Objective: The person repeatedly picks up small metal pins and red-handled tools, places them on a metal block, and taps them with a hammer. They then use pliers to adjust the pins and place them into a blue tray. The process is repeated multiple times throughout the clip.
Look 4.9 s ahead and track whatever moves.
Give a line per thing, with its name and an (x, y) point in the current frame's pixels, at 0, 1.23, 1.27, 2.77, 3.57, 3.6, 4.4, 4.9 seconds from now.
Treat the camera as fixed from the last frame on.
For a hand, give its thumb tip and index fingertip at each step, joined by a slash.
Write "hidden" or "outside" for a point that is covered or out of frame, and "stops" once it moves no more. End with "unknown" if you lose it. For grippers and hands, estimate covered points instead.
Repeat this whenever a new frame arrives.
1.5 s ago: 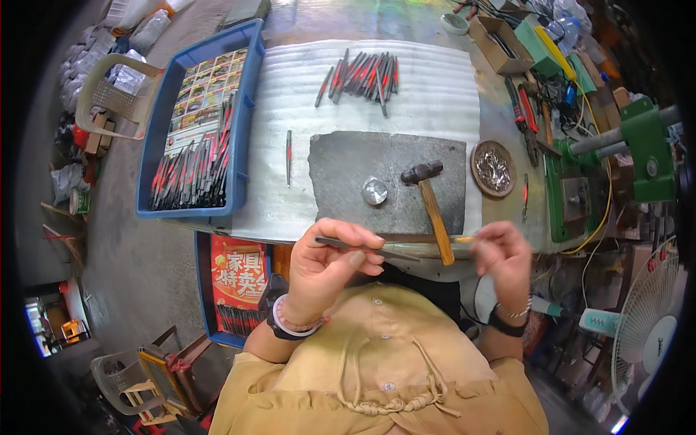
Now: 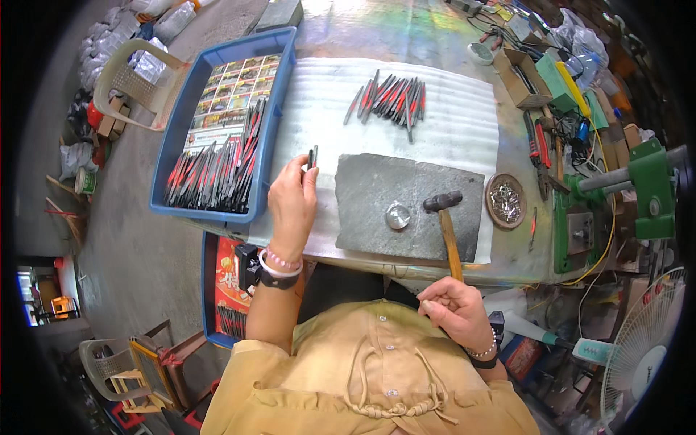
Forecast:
ball-peen hammer with wooden handle: (448, 229) (448, 229) (448, 229) (447, 220) (530, 207) (527, 204) (506, 188) (537, 197)
red and black tweezers: (353, 105) (353, 105) (353, 105) (372, 190) (354, 218) (355, 217) (335, 229) (326, 236)
left hand: (314, 169)/(307, 158) (314, 163)/(308, 151) (320, 163)/(313, 150) (362, 193)/(358, 188) (370, 226)/(366, 218) (371, 227)/(367, 218) (361, 230)/(361, 225) (356, 236)/(357, 231)
right hand: (425, 305)/(421, 298) (433, 301)/(430, 294) (435, 299)/(433, 292) (447, 251)/(458, 232) (515, 218)/(520, 212) (514, 215)/(520, 209) (505, 201)/(508, 198) (519, 202)/(520, 203)

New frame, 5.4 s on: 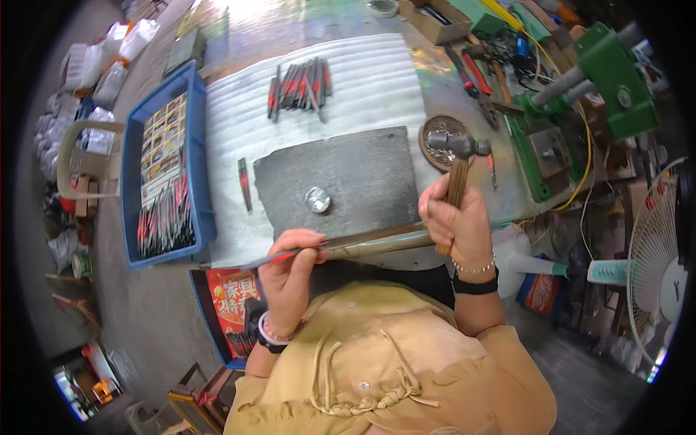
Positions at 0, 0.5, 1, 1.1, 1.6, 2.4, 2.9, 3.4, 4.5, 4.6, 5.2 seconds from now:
ball-peen hammer with wooden handle: (457, 181) (390, 233) (378, 239) (377, 240) (376, 228) (373, 200) (320, 196) (331, 197) (365, 189) stops
red and black tweezers: (281, 257) (308, 243) (307, 250) (304, 251) (301, 252) (275, 201) (261, 210) (273, 205) (284, 209) (284, 209) (281, 202)
left hand: (311, 250)/(315, 242) (321, 246)/(336, 242) (320, 258)/(334, 257) (321, 261)/(334, 260) (315, 255)/(329, 257) (297, 200)/(302, 201) (284, 209)/(288, 210) (296, 205)/(301, 208) (306, 207)/(307, 208) stops
right hand: (430, 203)/(437, 194) (366, 270)/(367, 257) (358, 276)/(358, 262) (358, 278)/(358, 263) (357, 256)/(358, 251) (363, 221)/(367, 212) (326, 223)/(327, 188) (331, 223)/(328, 190) (354, 212)/(358, 204) stops

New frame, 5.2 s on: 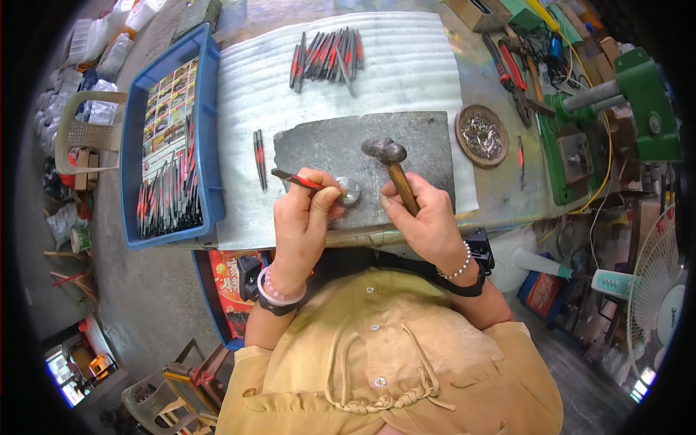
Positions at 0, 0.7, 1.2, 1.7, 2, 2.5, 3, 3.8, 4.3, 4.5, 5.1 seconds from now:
ball-peen hammer with wooden handle: (398, 177) (410, 186) (374, 201) (405, 230) (399, 232) (398, 225) (460, 263) (413, 188) stops
red and black tweezers: (306, 183) (353, 202) (356, 196) (363, 196) (363, 195) (360, 194) (363, 195) (294, 189) (318, 220) (333, 233) (362, 244)
red and black tweezers: (521, 159) (521, 159) (521, 159) (521, 159) (521, 159) (521, 159) (521, 159) (521, 159) (518, 148) (515, 146) (586, 225)
left hand: (334, 186)/(334, 188) (345, 203)/(352, 191) (357, 198)/(354, 194) (364, 199)/(355, 198) (366, 199)/(355, 197) (364, 197)/(355, 196) (352, 202)/(359, 192) (309, 197)/(323, 189) (337, 226)/(351, 226) (344, 238)/(351, 229) (370, 250)/(379, 238)
right hand: (385, 200)/(390, 193) (382, 214)/(382, 197) (377, 228)/(376, 176) (433, 253)/(419, 195) (428, 254)/(412, 196) (430, 257)/(416, 201) (442, 283)/(442, 215) (435, 200)/(437, 173) (512, 151)/(523, 149) (515, 149)/(522, 148) (589, 215)/(608, 199)

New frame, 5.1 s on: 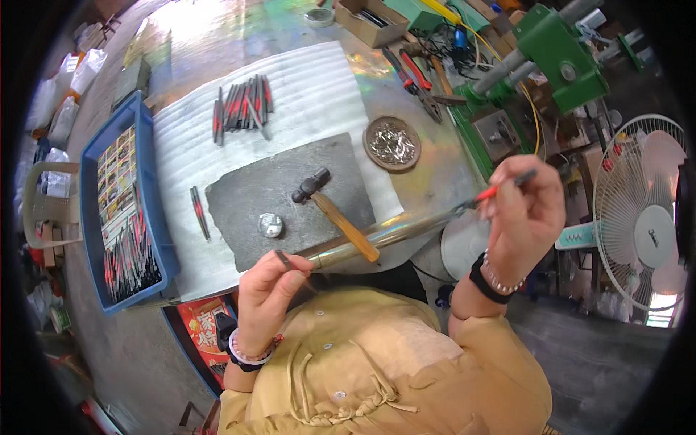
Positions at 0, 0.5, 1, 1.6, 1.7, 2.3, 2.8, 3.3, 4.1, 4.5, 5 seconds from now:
red and black tweezers: (291, 268) (303, 267) (309, 272) (317, 273) (316, 272) (328, 291) (333, 293) (330, 294) (345, 297) (347, 294) (347, 291)
red and black tweezers: (492, 191) (286, 298) (281, 275) (290, 275) (290, 274) (313, 297) (318, 297) (317, 298) (331, 302) (336, 298) (335, 298)
left hand: (300, 272)/(306, 259) (300, 284)/(303, 266) (305, 285)/(307, 273) (316, 290)/(312, 282) (317, 288)/(313, 284) (322, 265)/(330, 269) (324, 266)/(337, 271) (323, 268)/(343, 275) (341, 274)/(347, 279) (338, 268)/(347, 277) (334, 264)/(341, 274)
right hand: (494, 181)/(511, 159) (311, 277)/(309, 267) (308, 275)/(305, 263) (313, 279)/(311, 271) (311, 278)/(315, 273) (320, 238)/(336, 248) (326, 240)/(342, 251) (328, 242)/(343, 253) (342, 250)/(350, 258) (339, 244)/(351, 256) (336, 240)/(346, 251)

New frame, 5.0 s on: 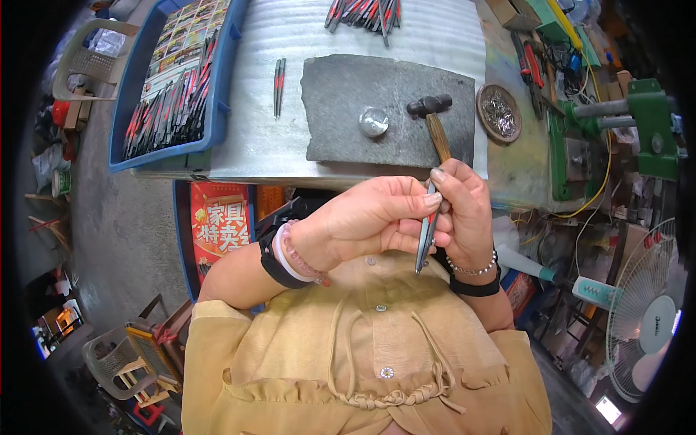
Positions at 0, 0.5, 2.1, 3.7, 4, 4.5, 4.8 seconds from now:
ball-peen hammer with wooden handle: (436, 132) hidden (654, 166) (519, 80) (497, 72) (476, 69) (480, 79)
red and black tweezers: (425, 228) (293, 76) (282, 81) stops
red and black tweezers: (432, 226) (531, 158) hidden hidden hidden (523, 145) (523, 145)
left hand: (432, 191)/(432, 206) (299, 83)/(297, 85) (315, 147)/(302, 119) (319, 155)/(302, 127) (321, 156)/(303, 128) (322, 157)/(304, 128) (314, 155)/(296, 126)
right hand: (438, 169)/(443, 185) (546, 133)/(542, 141) (672, 153)/(633, 113) (499, 48)/(471, 53) (470, 40)/(447, 48) (444, 41)/(427, 52) (449, 49)/(431, 61)

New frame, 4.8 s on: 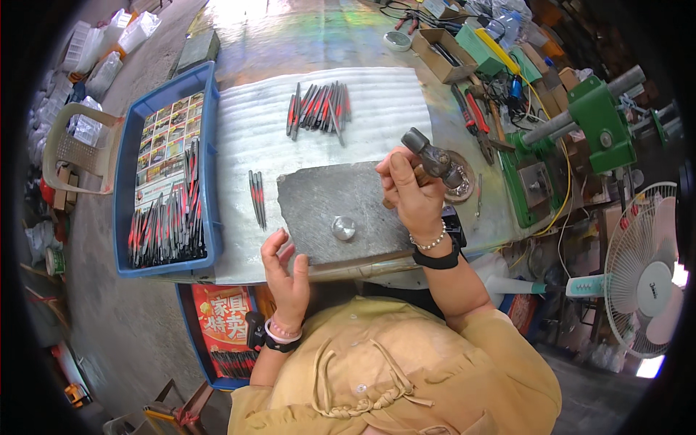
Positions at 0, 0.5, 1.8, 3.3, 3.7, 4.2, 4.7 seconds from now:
ball-peen hammer with wooden handle: (422, 172) (429, 211) (386, 200) (399, 205) (415, 184) (457, 167) (485, 165)
red and black tweezers: hidden hidden hidden (286, 225) (293, 239) (291, 243) (281, 249)
left hand: (301, 256)/(281, 233) (293, 248)/(290, 221) (280, 129)/(276, 135) (261, 224)/(264, 216) (294, 239)/(296, 231) (306, 243)/(310, 236) (304, 257)/(305, 246)
right hand: (391, 157)/(379, 167) (408, 214)/(402, 222) (385, 207)/(387, 187) (436, 221)/(438, 204) (423, 203)/(425, 183) (453, 180)/(460, 179) (472, 163)/(470, 164)

